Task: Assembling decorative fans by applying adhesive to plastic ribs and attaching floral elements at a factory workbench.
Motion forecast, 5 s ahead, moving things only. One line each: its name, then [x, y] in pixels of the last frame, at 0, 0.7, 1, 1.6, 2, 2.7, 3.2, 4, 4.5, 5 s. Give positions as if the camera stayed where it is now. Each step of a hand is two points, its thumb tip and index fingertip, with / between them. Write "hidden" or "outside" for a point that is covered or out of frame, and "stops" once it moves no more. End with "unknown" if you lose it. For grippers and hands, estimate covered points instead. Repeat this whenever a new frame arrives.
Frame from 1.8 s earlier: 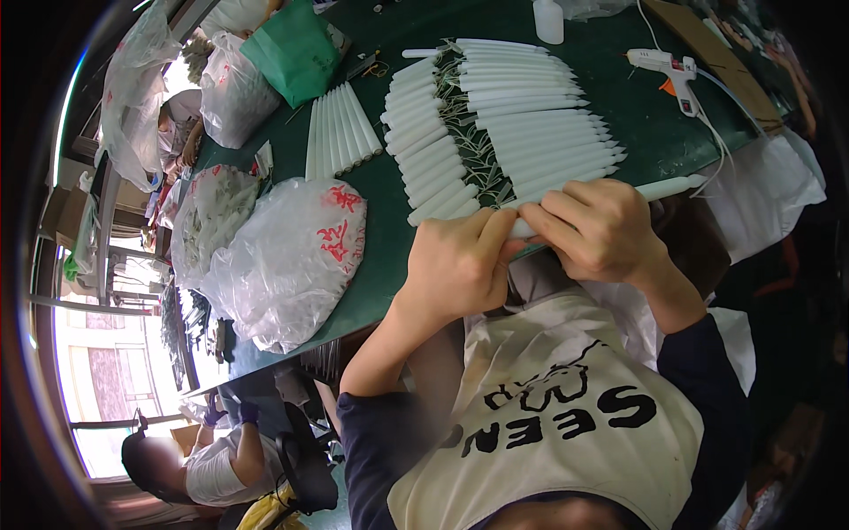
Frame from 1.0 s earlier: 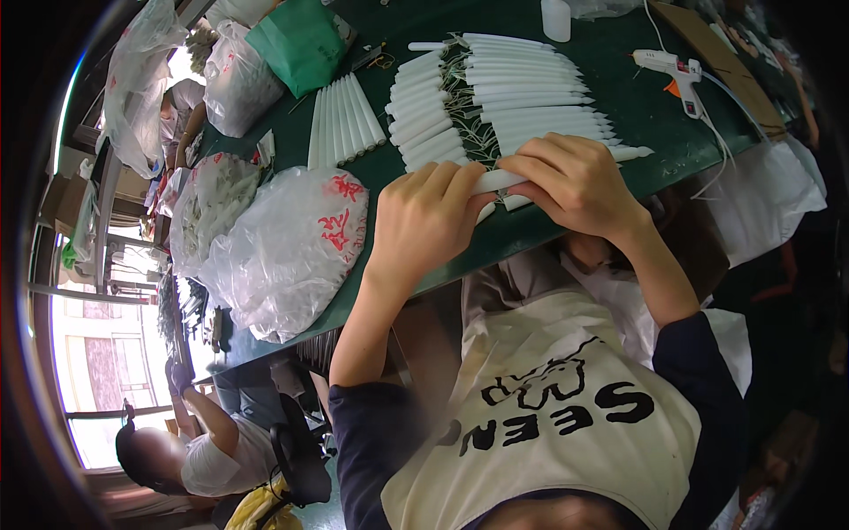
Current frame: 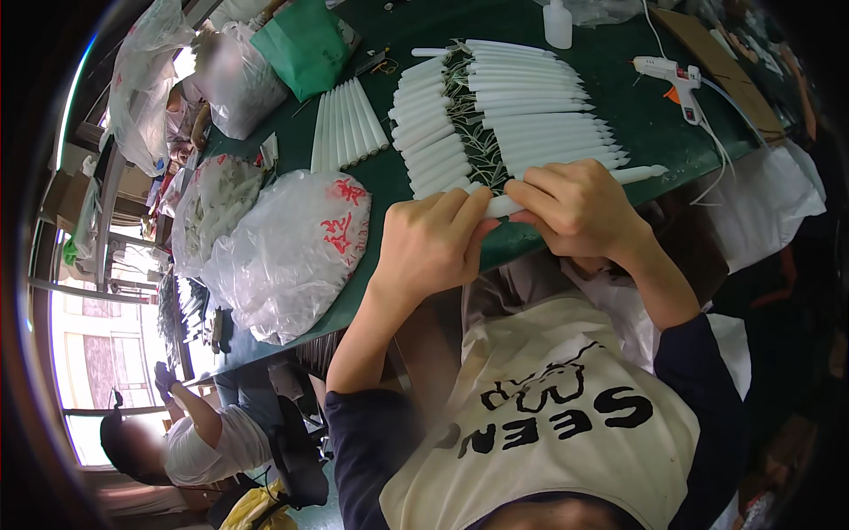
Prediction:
white plastic taper candle: [537, 199] [448, 142] [306, 116] [319, 125] stops
white two-piece wired plastic candle: hidden hidden hidden hidden hidden hidden [524, 123] [508, 102] [540, 188] [543, 185]
left hand: [488, 218]/[484, 194] [412, 180]/[402, 165] [308, 133]/[301, 135] [330, 147]/[320, 145] [403, 126]/[395, 109] [440, 138]/[432, 117] [432, 140]/[428, 120] [433, 119]/[422, 103] [475, 238]/[452, 190] [470, 227]/[457, 188]
right hand: [520, 215]/[517, 194] [540, 186]/[528, 155] [575, 182]/[572, 172] [588, 188]/[590, 181] [582, 189]/[585, 184] [570, 199]/[571, 191] [565, 189]/[568, 184] [527, 112]/[506, 86] [557, 201]/[545, 179] [560, 191]/[554, 176]

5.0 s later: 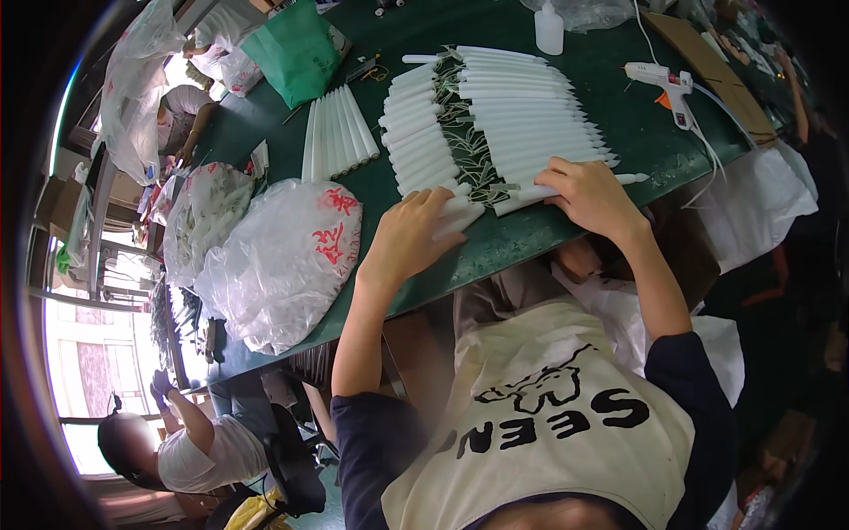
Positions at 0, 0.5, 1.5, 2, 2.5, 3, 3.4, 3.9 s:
white two-piece wired plastic candle: [533, 192] [532, 189] [526, 209] [528, 210] [526, 205] [528, 203] [529, 210] [527, 202]
left hand: [461, 236]/[448, 196] [467, 224]/[446, 190] [486, 207]/[494, 187] [499, 211]/[498, 201] [496, 199]/[480, 182] [501, 207]/[494, 196] [508, 231]/[507, 204] [498, 236]/[503, 199]
right hand: [550, 197]/[544, 183] [539, 199]/[533, 179] [537, 220]/[515, 193] [536, 221]/[518, 192] [540, 215]/[518, 184] [544, 212]/[522, 186] [547, 215]/[520, 193] [533, 212]/[520, 182]

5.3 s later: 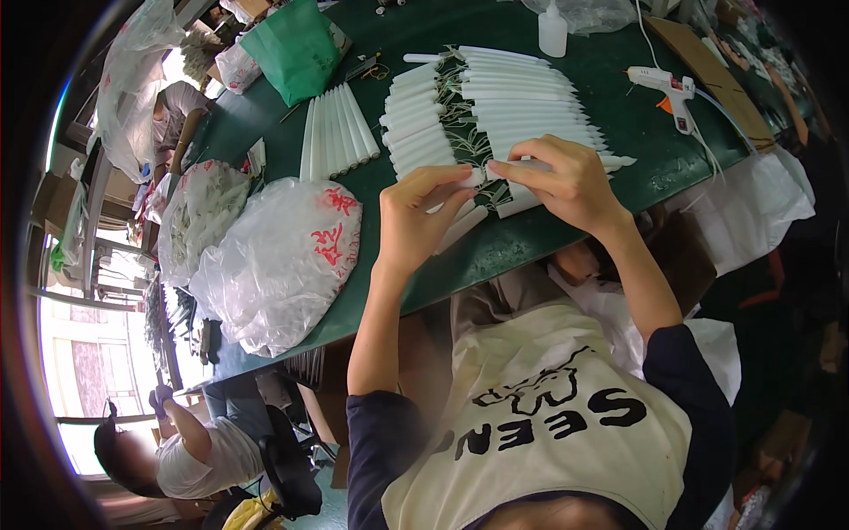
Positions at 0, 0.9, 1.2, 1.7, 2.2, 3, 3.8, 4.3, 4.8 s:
white two-piece wired plastic candle: [511, 170] [502, 152] [502, 145] stops
left hand: [466, 192]/[466, 169] [458, 168]/[460, 152] [455, 163]/[455, 149] [448, 158]/[443, 144] [430, 130]/[421, 124] [418, 114]/[412, 106] [424, 127]/[419, 112] [421, 121]/[414, 96] [410, 120]/[405, 98]
right hand: [529, 174]/[495, 164] [518, 155]/[483, 154] [521, 149]/[486, 142] [518, 141]/[491, 135] [518, 118]/[500, 102] [522, 108]/[512, 96] [518, 101]/[501, 87] [518, 104]/[501, 90] [516, 109]/[500, 94]

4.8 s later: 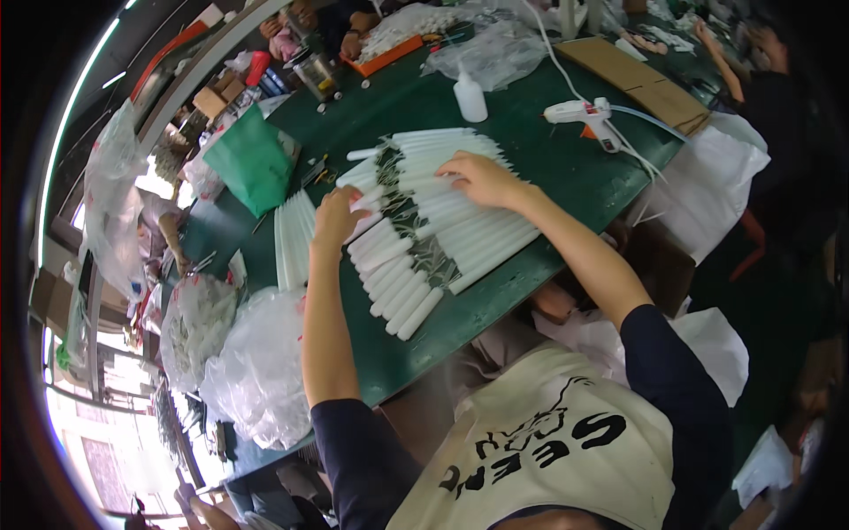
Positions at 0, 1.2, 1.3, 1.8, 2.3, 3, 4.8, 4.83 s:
white two-piece wired plastic candle: [426, 183] [432, 189] [432, 188] [439, 183] [444, 234] [456, 248] [460, 259] [460, 259]
left hand: [367, 215]/[358, 195] [366, 224]/[369, 206] [367, 223]/[370, 205] [389, 218]/[373, 203] [404, 230]/[396, 206] [418, 248]/[417, 241] [444, 280]/[445, 256] [445, 285]/[447, 259]
right hand: [455, 185]/[438, 174] [462, 186]/[446, 178] [462, 187]/[447, 179] [473, 188]/[450, 168] [466, 238]/[434, 217] [478, 253]/[449, 234] [484, 262]/[450, 241] [486, 263]/[451, 243]

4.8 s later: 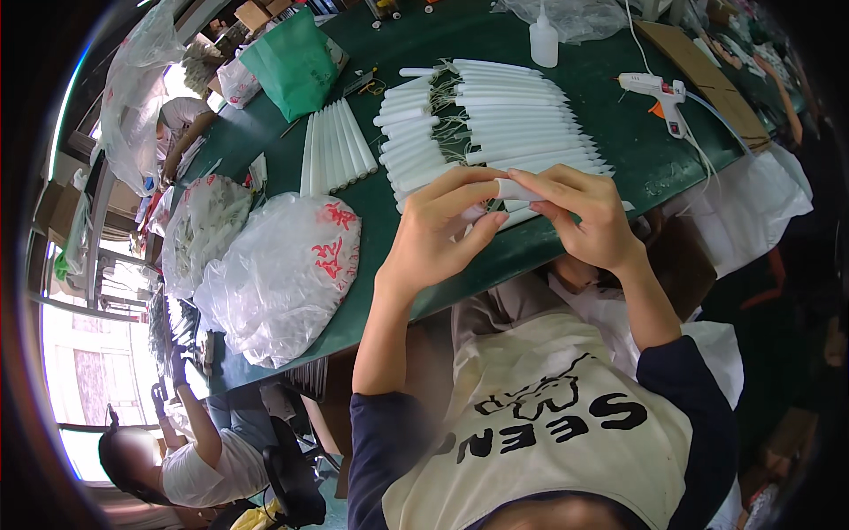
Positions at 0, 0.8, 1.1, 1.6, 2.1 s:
white two-piece wired plastic candle: [517, 189] [513, 190] [517, 188] [510, 170] [487, 146]
left hand: [493, 215]/[501, 188] [478, 215]/[479, 185] [477, 214]/[477, 184] [470, 190]/[470, 164] [450, 153]/[454, 139]
right hand: [539, 204]/[511, 171] [539, 195]/[512, 176] [550, 192]/[515, 177] [544, 174]/[501, 163] [510, 149]/[476, 140]

